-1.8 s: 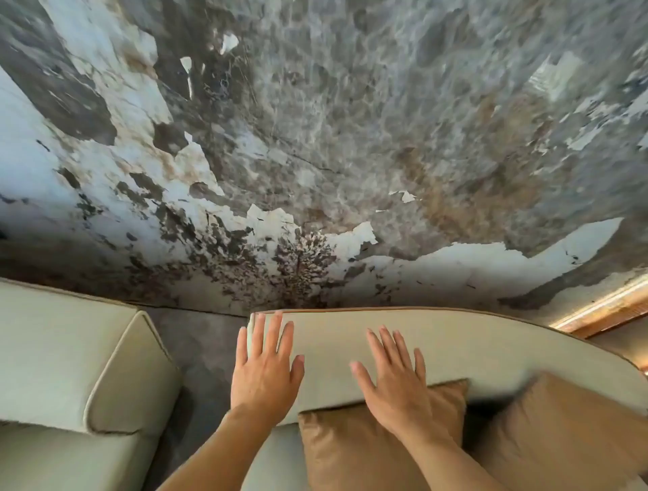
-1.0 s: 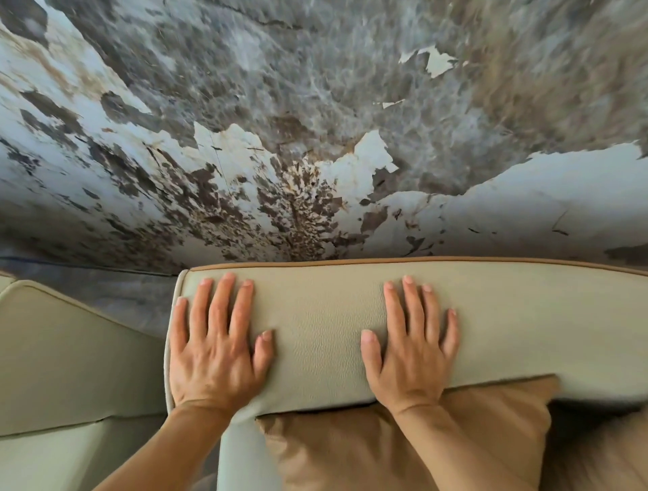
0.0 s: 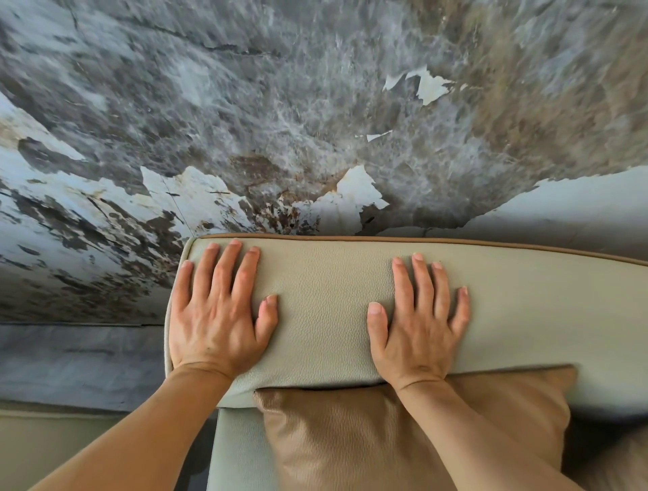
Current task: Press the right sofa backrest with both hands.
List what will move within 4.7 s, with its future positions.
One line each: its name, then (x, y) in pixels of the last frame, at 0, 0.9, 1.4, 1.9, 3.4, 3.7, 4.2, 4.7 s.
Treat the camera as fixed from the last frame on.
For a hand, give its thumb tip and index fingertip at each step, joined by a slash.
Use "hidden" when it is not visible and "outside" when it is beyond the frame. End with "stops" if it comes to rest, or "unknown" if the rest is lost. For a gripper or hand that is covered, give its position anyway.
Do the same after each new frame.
beige leather chaise sofa with rounded seat: (405, 349) (408, 307) (422, 316) (548, 382) (610, 366) (585, 357) (566, 345) (549, 341)
left hand: (268, 289)/(243, 250) (286, 243)/(265, 210) (285, 241)/(266, 211) (297, 257)/(281, 213) outside/(627, 266) outside/(627, 265) (642, 295)/(620, 257) (643, 296)/(618, 258)
right hand: (378, 294)/(403, 259) (382, 254)/(409, 225) (382, 256)/(407, 227) (421, 290)/(442, 256) outside outside outside outside

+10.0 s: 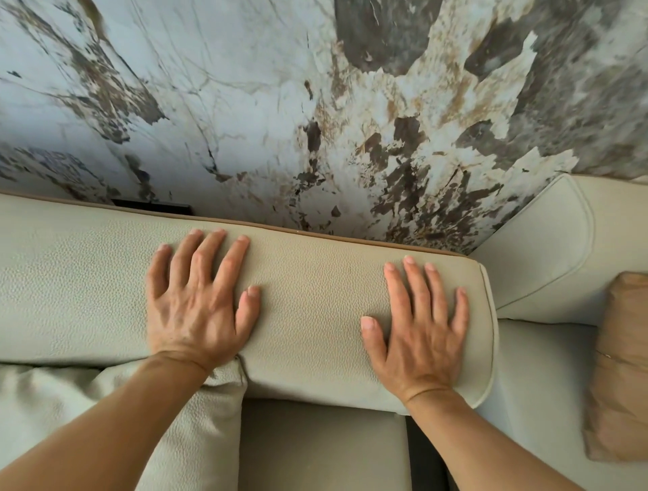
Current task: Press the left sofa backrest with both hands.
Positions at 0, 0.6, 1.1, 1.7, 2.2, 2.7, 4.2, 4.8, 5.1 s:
beige leather sofa with curved armrest: (253, 354) (266, 322) (269, 299) (275, 281) (286, 276) (294, 275) (11, 438) stops
left hand: (251, 280)/(233, 237) (259, 241)/(240, 203) (264, 215)/(244, 182) (266, 192)/(246, 163) (268, 182)/(247, 155) (268, 183)/(249, 157) unknown
right hand: (369, 309)/(395, 263) (367, 264)/(389, 224) (365, 233)/(383, 197) (361, 206)/(377, 175) (358, 188)/(373, 161) (359, 188)/(375, 162) outside outside outside

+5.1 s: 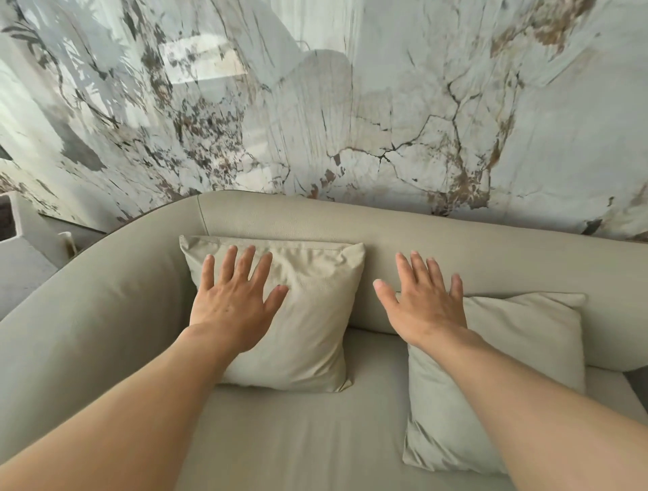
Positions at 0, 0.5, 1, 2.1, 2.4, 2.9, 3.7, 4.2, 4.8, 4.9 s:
beige leather sofa with curved armrest: (375, 364) (375, 364) (365, 316) (360, 305) (360, 299) (360, 287) (358, 283) (354, 281) (344, 338) (344, 338)
left hand: (280, 278)/(265, 241) (252, 238)/(249, 211) (257, 223)/(252, 198) (265, 222)/(258, 197) (267, 215)/(262, 190) (273, 204)/(268, 181) (276, 197)/(273, 175) (276, 195)/(272, 174) (259, 192)/(265, 179) (252, 191)/(260, 179)
right hand: (377, 276)/(398, 248) (322, 239)/(345, 222) (300, 227)/(320, 208) (306, 223)/(327, 204) (307, 218)/(328, 198) (312, 208)/(330, 190) (314, 201)/(334, 185) (314, 203)/(334, 187) (306, 202)/(327, 193) (297, 203)/(320, 197)

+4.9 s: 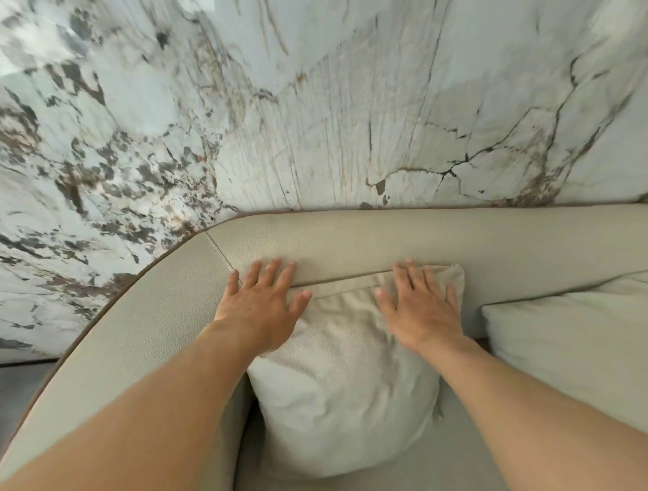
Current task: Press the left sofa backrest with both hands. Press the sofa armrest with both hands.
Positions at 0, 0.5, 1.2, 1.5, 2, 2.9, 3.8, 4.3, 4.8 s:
beige leather sofa with curved armrest: (466, 375) (466, 375) (466, 375) (466, 375) (466, 375) (466, 375) outside outside (399, 482)
left hand: (303, 290)/(292, 256) (242, 267)/(261, 219) (505, 452)/(542, 246) (418, 407)/(521, 246) (63, 281)/(201, 229) (42, 482)/(129, 432) (95, 467)/(166, 428) (164, 452)/(224, 418) (234, 440)/(288, 408)
right hand: (380, 285)/(396, 258) (404, 305)/(456, 273) unknown

